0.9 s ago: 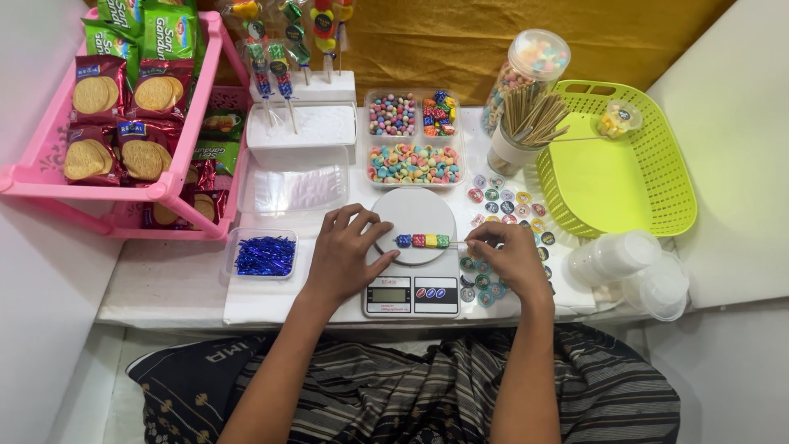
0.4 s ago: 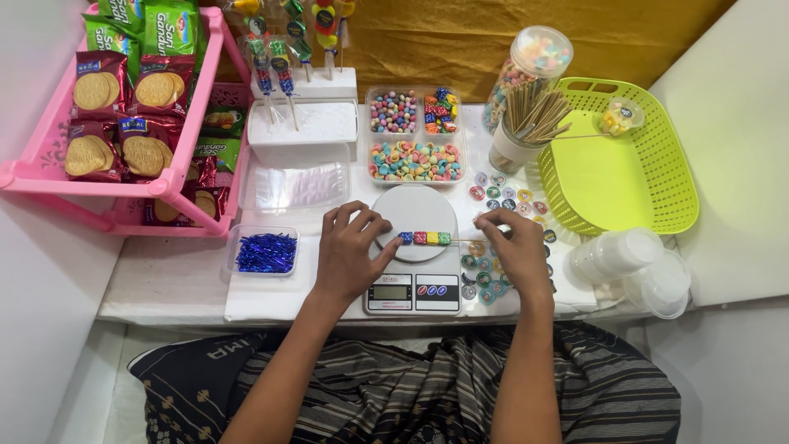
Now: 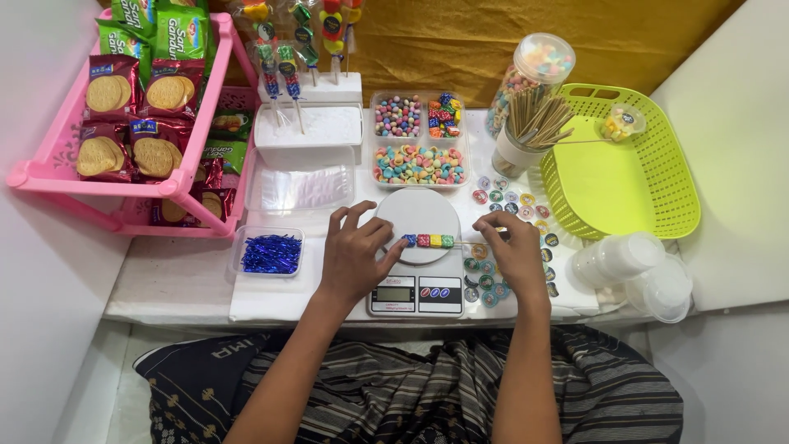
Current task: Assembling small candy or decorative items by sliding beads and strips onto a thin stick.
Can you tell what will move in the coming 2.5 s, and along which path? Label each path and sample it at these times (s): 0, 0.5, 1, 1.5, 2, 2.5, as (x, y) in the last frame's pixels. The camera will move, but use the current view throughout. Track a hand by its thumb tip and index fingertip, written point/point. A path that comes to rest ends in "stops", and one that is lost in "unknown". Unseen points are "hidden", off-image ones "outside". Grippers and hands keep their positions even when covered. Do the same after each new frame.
small clear plastic bag: (307, 189) (307, 189) (307, 189) (315, 189) (313, 189) (319, 174)
left hand: (408, 239)/(391, 239) (408, 236)/(388, 246) (355, 205)/(350, 198) (311, 183)/(314, 169) (307, 165)/(314, 158) (327, 158)/(325, 145)
right hand: (479, 222)/(475, 227) (476, 224)/(471, 228) (501, 217)/(495, 213) (492, 218)/(487, 213) (490, 216)/(483, 213) (487, 216)/(480, 213)

